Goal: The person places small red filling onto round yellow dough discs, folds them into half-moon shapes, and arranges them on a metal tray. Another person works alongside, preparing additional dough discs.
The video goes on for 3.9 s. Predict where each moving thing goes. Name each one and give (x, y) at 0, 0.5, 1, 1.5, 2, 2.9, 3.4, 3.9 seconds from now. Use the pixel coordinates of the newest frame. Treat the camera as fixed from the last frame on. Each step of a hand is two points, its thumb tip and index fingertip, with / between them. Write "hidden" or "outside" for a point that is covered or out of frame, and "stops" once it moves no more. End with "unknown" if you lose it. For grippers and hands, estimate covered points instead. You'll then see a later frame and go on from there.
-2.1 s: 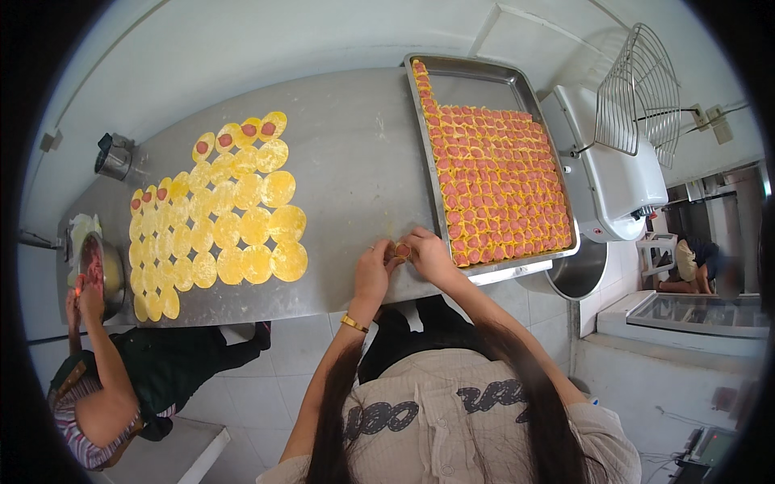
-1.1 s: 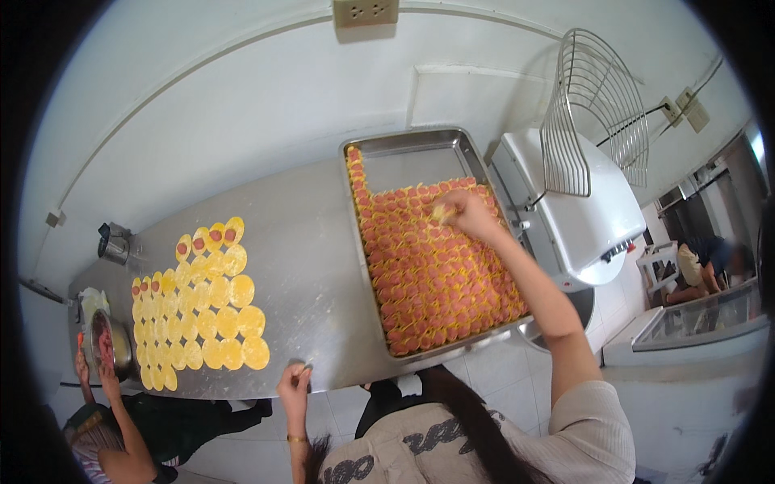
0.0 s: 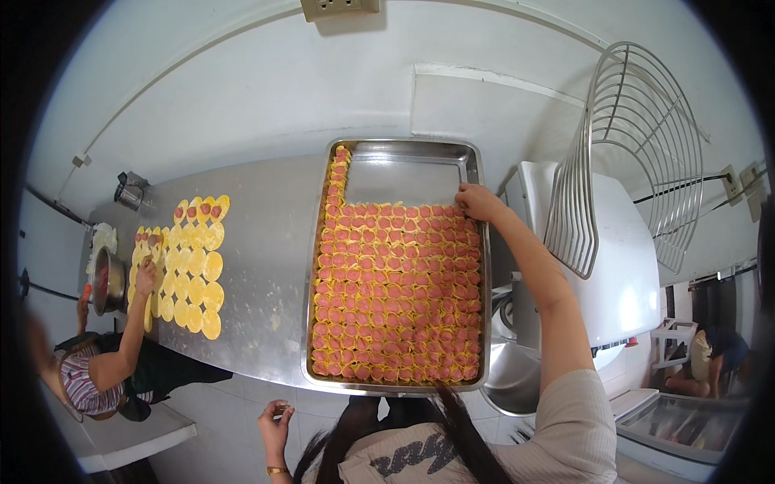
left hand: (291, 411)/(285, 406) (295, 409)/(289, 404) (296, 408)/(291, 403) (296, 410)/(291, 404) (285, 406)/(281, 401) (275, 387)/(271, 383) (248, 335)/(250, 331) (246, 323)/(248, 318)
right hand: (467, 208)/(463, 207) (470, 207)/(465, 204) (473, 209)/(469, 205) (477, 211)/(471, 208) (467, 211)/(462, 206) (434, 189)/(429, 185) (373, 205)/(367, 202) (368, 209)/(370, 203)

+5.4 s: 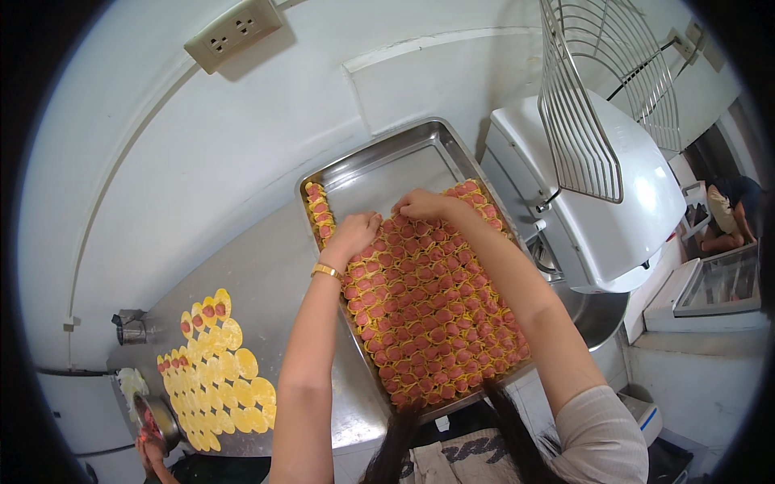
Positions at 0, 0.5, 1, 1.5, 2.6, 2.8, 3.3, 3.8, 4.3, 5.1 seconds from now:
yellow dough disc with red filling: (186, 324) (186, 324) (186, 324) (186, 324) (186, 324) (186, 324) (186, 324) (186, 324) (178, 323) (336, 375)
left hand: (379, 216)/(377, 221) (392, 210)/(392, 217) (409, 205)/(409, 208) (420, 198)/(420, 198) (307, 395)/(312, 381) (309, 400)/(313, 388) (222, 363)/(224, 361) (199, 321)/(195, 331) (177, 317)/(181, 312) (323, 370)/(327, 365)
right hand: (401, 212)/(395, 218) (413, 207)/(408, 211) (423, 198)/(422, 204) (443, 182)/(444, 187) (448, 179)/(465, 177) (446, 179)/(467, 175) (427, 207)/(425, 194) (436, 378)/(436, 360) (385, 389)/(379, 371) (354, 360)/(357, 357)

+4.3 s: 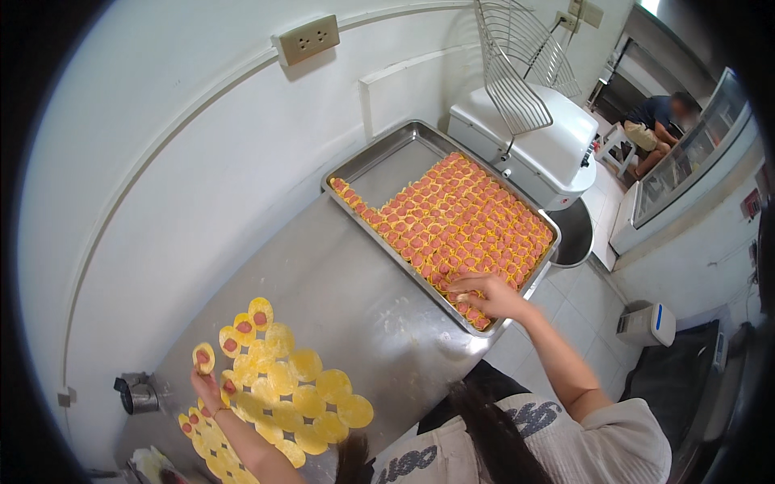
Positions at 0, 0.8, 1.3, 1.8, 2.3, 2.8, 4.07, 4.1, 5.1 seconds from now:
yellow dough disc with red filling: (203, 358) (400, 340) (402, 340) (395, 335) (409, 344) (414, 346) (410, 341) (410, 341) (392, 206)
left hand: (195, 363)/(197, 357) (382, 346)/(383, 343) (395, 346)/(391, 341) (396, 346)/(390, 344) (407, 354)/(400, 350) (418, 350)/(409, 345) (414, 347)/(404, 341) (413, 347)/(403, 340) (233, 364)/(225, 366)
right hand: (463, 301)/(451, 288) (407, 326)/(407, 326) (410, 336)/(402, 329) (408, 330)/(403, 324) (420, 338)/(408, 331) (425, 337)/(413, 335) (422, 335)/(408, 331) (421, 333)/(408, 329) (402, 211)/(390, 200)

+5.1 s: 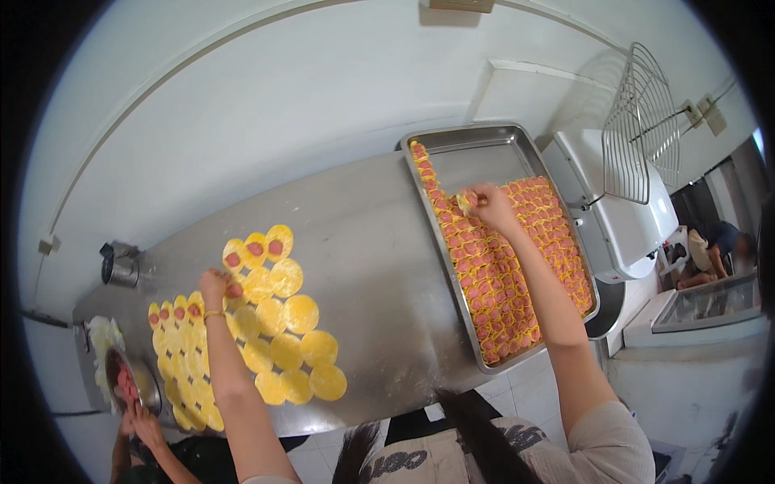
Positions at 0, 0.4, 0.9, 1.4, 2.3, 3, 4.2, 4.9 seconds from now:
yellow dough disc with red filling: (466, 201) (446, 186) (446, 189) stops
yellow dough disc with red filling: (234, 257) (234, 257) (230, 250) (325, 309) (416, 324) (400, 330) (409, 332) (416, 338)
left hand: (228, 276)/(219, 274) (229, 276)/(223, 279) (210, 262)/(214, 263) (302, 328)/(305, 319) (388, 336)/(391, 320) (380, 333)/(384, 326) (406, 341)/(400, 337) (416, 349)/(402, 333)
right hand: (470, 209)/(464, 192) (453, 190)/(440, 183) (445, 193)/(441, 191) (444, 190)/(434, 192) (440, 179)/(430, 178) (408, 315)/(404, 312) (420, 336)/(413, 323) (432, 331)/(420, 326)

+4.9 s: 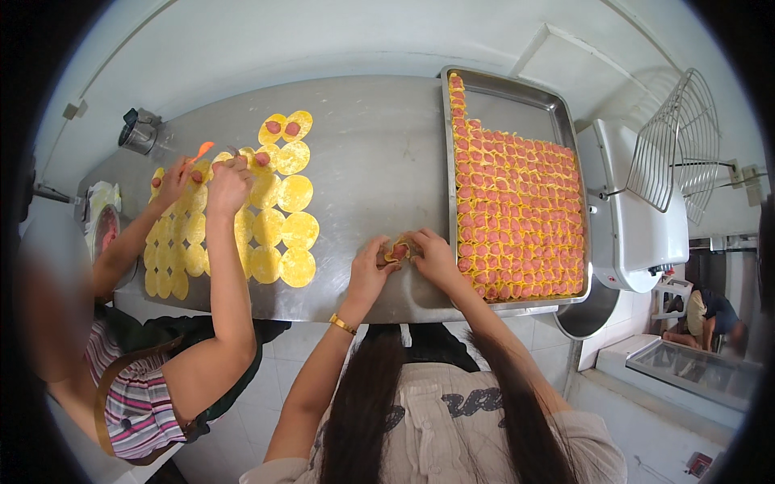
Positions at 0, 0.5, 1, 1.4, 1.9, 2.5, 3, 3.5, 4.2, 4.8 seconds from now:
yellow dough disc with red filling: (398, 250) (398, 252) (398, 254) (402, 253) (404, 251) (411, 249) (507, 121) (482, 125) stops
yellow dough disc with red filling: (272, 128) (272, 128) (272, 128) (272, 128) (272, 128) (272, 128) (268, 130) (322, 147) (380, 215) (382, 227)
left hand: (395, 264)/(387, 241) (392, 257)/(384, 245) (398, 260)/(391, 248) (399, 262)/(394, 249) (400, 258)/(399, 243) (259, 149)/(254, 145) (259, 135)/(259, 136) (291, 162)/(298, 155) (358, 225)/(362, 219) (360, 236)/(364, 231)
right hand: (416, 250)/(406, 241) (415, 253)/(405, 243) (412, 256)/(402, 245) (415, 254)/(407, 243) (413, 256)/(407, 242) (418, 259)/(409, 245) (505, 132)/(502, 117) (484, 135)/(474, 130) (491, 130)/(477, 122) (491, 127)/(476, 122)

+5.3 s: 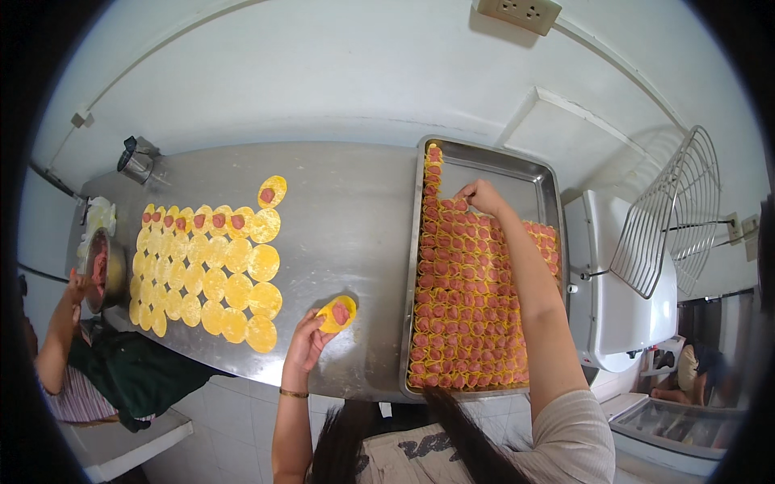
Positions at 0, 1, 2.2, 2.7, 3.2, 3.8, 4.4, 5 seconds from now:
yellow dough disc with red filling: (338, 313) (341, 314) (332, 337) (344, 342) (342, 342) (339, 333) (351, 347) (349, 350)
left hand: (321, 316)/(326, 309) (312, 310)/(321, 306) (321, 315)/(331, 317) (333, 327)/(334, 320) (338, 342)/(342, 331) (336, 331)/(335, 330) (347, 349)/(346, 344) (350, 353)/(347, 339)
right hand: (473, 202)/(456, 197) (460, 204)/(446, 200) (358, 328)/(351, 327) (363, 333)/(362, 333) (356, 347)/(355, 334) (351, 343)/(355, 331) (367, 350)/(363, 331) (368, 346)/(362, 336)

